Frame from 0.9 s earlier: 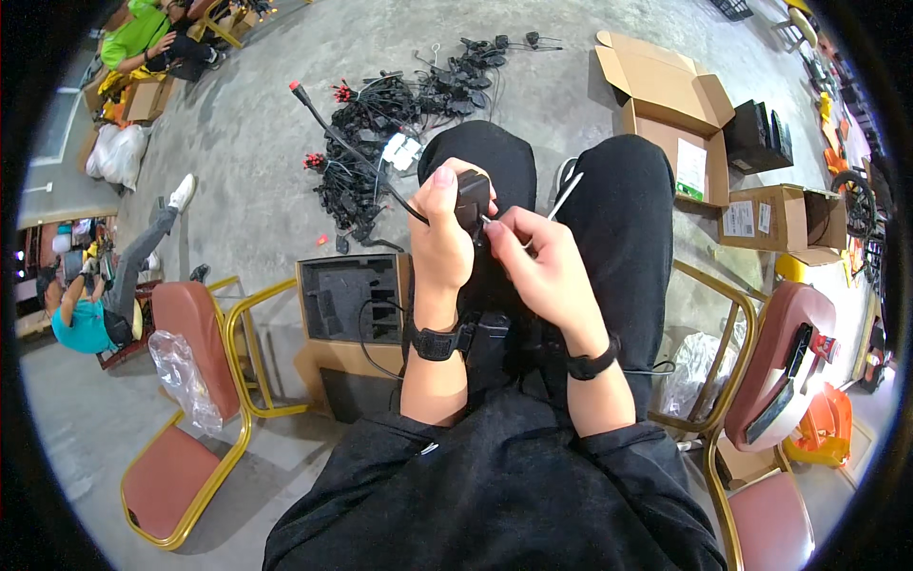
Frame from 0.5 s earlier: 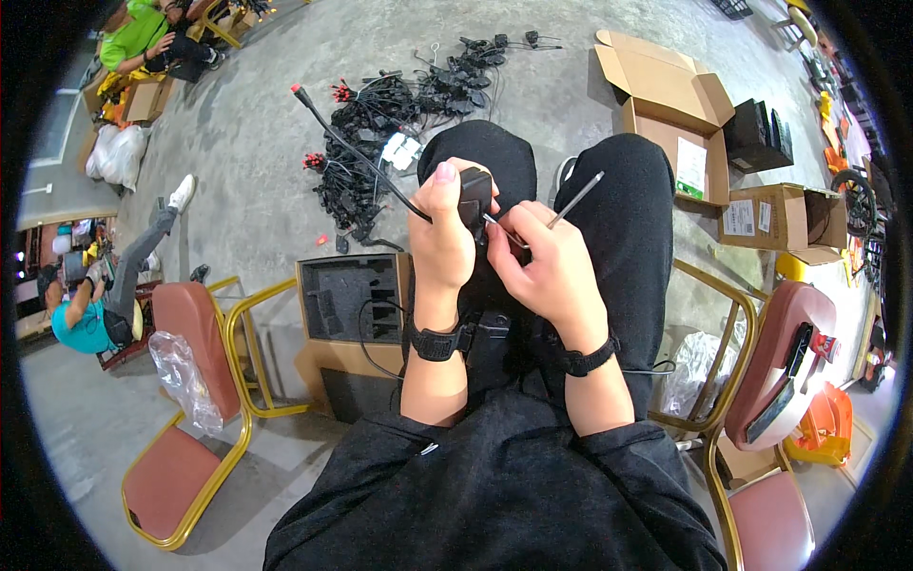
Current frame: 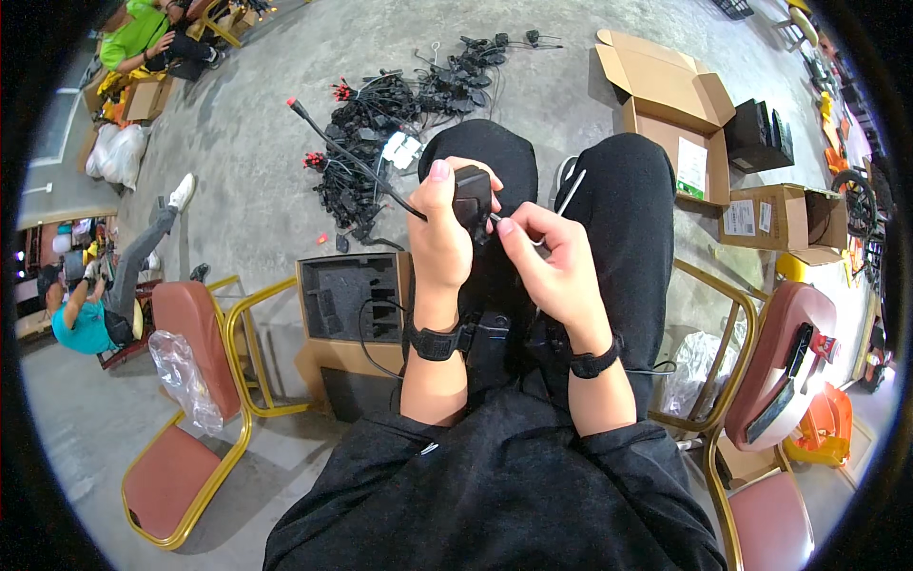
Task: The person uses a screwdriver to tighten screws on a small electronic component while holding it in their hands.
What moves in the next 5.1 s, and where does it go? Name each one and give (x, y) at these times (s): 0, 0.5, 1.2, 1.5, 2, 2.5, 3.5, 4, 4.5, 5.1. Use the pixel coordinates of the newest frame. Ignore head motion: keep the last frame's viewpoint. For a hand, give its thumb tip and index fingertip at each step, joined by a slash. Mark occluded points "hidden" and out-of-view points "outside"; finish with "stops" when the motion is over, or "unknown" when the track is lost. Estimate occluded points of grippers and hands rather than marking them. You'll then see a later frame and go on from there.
silver L-shaped hex key: (553, 217) (552, 215) (540, 229) (548, 221) (549, 227) (548, 228) (541, 232) (546, 221) stops
left hand: (435, 160)/(491, 186) (445, 164)/(488, 193) (441, 163)/(487, 192) (422, 165)/(480, 191) (421, 179)/(473, 197) (429, 174)/(474, 186) (423, 168)/(478, 185) (446, 160)/(481, 187) (451, 167)/(485, 186) (453, 194)/(490, 190)

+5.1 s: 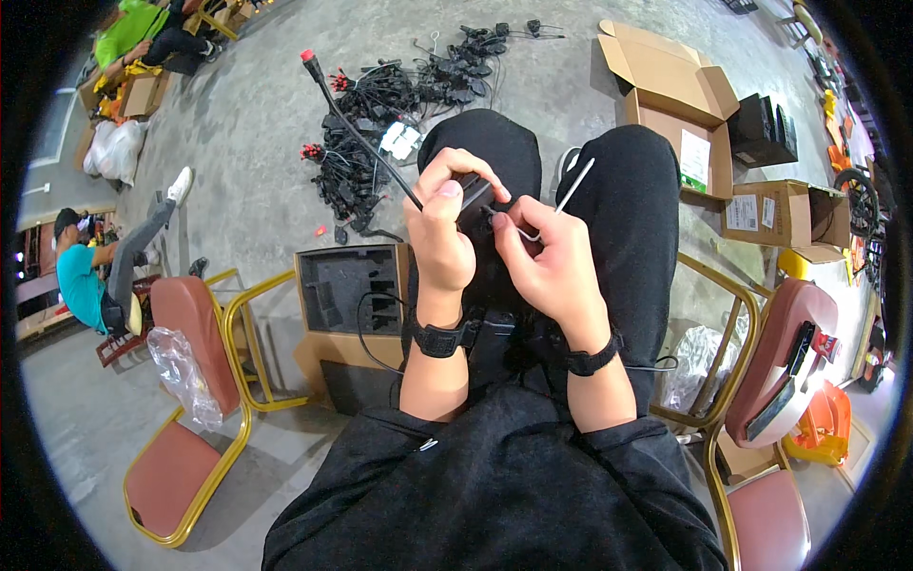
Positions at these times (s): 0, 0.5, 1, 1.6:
left hand: (452, 186)/(490, 182) (442, 165)/(486, 167) (438, 161)/(480, 165) (453, 159)/(491, 165)

